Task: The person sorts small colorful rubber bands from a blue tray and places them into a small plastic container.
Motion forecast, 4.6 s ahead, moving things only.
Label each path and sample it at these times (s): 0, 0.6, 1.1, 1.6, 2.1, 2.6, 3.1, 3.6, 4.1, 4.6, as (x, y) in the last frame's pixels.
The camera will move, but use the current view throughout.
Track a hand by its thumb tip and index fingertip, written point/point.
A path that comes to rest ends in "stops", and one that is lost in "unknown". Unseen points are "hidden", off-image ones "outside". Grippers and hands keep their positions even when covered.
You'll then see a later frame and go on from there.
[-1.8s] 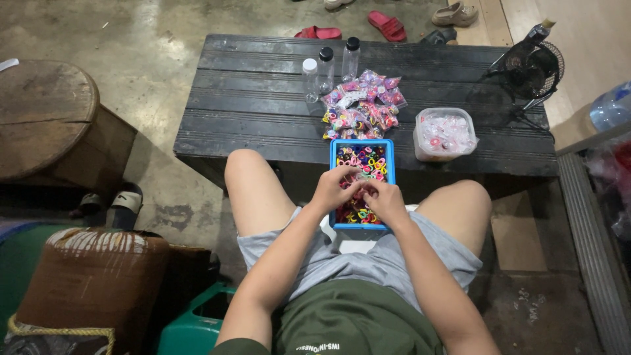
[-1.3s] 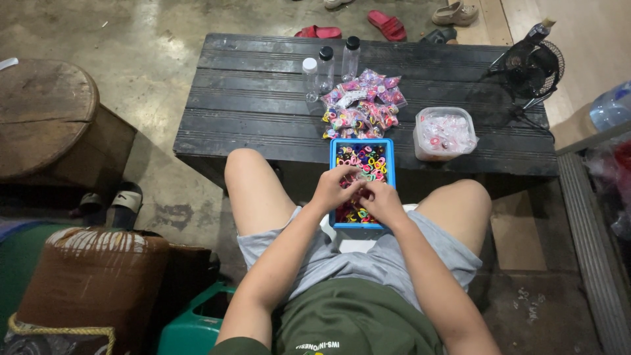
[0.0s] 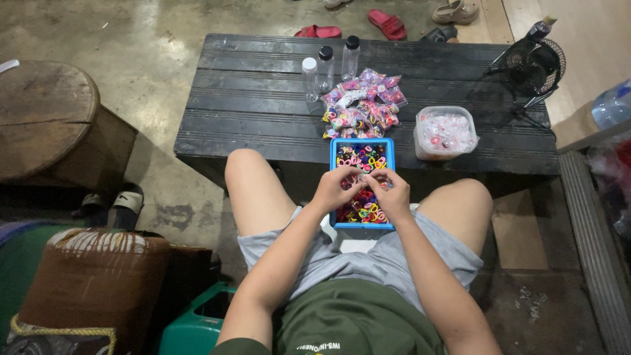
right hand: (366, 177)/(371, 175) (365, 178)/(365, 181) (364, 176)/(363, 177) (372, 172)/(374, 171) (372, 171)/(374, 171) (377, 171)/(379, 171) (366, 176)/(368, 175) (365, 176)/(369, 177) (360, 181)/(364, 180) (359, 179)/(361, 178)

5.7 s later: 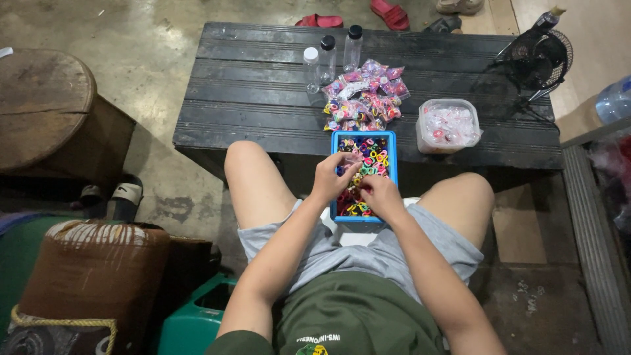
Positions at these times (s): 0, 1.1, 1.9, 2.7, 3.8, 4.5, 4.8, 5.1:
small clear plastic bag of colorful bands: (350, 163) (353, 165) (360, 171) stops
left hand: (362, 164)/(357, 155) (363, 168)/(357, 158) (364, 178)/(363, 162) (366, 179)/(364, 164) (367, 180)/(365, 164) (363, 175)/(365, 165) stops
right hand: (362, 192)/(361, 186) (365, 178)/(362, 169) (369, 168)/(377, 166) (367, 168)/(369, 166) (362, 171)/(365, 172) (358, 174)/(365, 167) (363, 171)/(369, 165) (357, 176)/(364, 165)

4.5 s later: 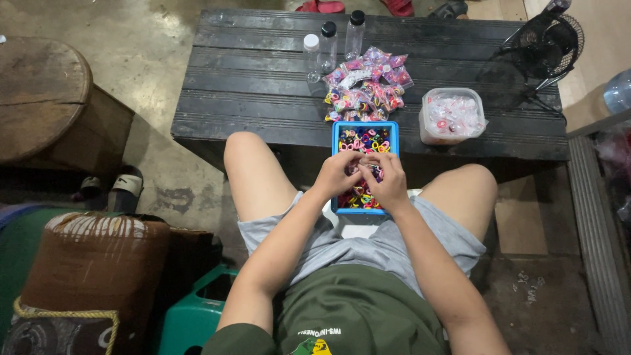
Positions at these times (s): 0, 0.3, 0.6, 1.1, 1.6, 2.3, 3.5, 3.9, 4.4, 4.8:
right hand: (360, 165)/(366, 158) (364, 162)/(371, 156) (358, 167)/(365, 156) (363, 171)/(365, 168) (363, 183)/(365, 178) (364, 183)/(365, 178) (375, 161)/(376, 157) (371, 160)/(377, 159) (367, 163)/(370, 159) (364, 163)/(367, 164)

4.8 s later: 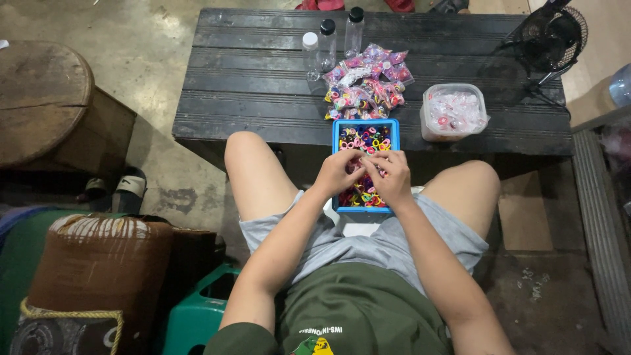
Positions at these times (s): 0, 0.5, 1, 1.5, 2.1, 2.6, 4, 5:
left hand: (367, 170)/(366, 155) (365, 169)/(366, 154) (367, 169)/(366, 152) (367, 158)/(364, 145) (364, 152)/(363, 145) (361, 151)/(361, 145) (366, 170)/(368, 145) (366, 156)/(362, 139)

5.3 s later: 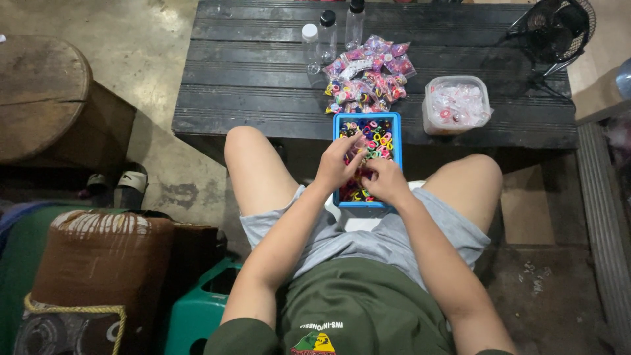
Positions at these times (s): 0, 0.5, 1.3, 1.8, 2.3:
left hand: (366, 153)/(362, 135) (367, 155)/(363, 137) (370, 162)/(367, 144) stops
right hand: (362, 179)/(365, 171) (367, 174)/(367, 169) (375, 152)/(381, 149) (371, 155)/(373, 151) (366, 156)/(369, 148)

